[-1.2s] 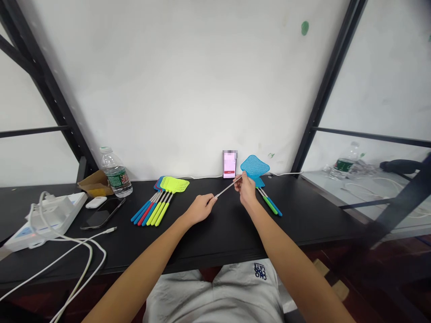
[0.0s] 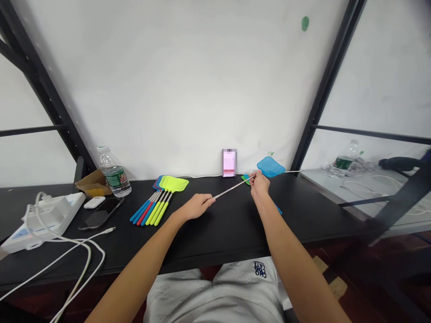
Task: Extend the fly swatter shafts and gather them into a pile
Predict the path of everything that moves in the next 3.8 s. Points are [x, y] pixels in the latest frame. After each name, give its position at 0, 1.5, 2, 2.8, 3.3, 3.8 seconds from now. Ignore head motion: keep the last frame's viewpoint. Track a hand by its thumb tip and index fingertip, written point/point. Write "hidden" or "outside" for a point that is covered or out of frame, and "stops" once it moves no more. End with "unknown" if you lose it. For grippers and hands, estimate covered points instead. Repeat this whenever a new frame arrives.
blue telescopic fly swatter: [245, 181] [231, 180] [218, 183] [218, 183] [229, 178] [271, 175]
left hand: [216, 200]/[209, 208] [203, 199]/[199, 204] [203, 197]/[198, 204] [205, 196]/[201, 204] [210, 201]/[206, 206] [197, 197]/[193, 202]
right hand: [259, 167]/[254, 174] [252, 168]/[252, 177] [229, 175]/[229, 182] [222, 181]/[220, 187] [220, 180]/[218, 188] [269, 173]/[266, 183]

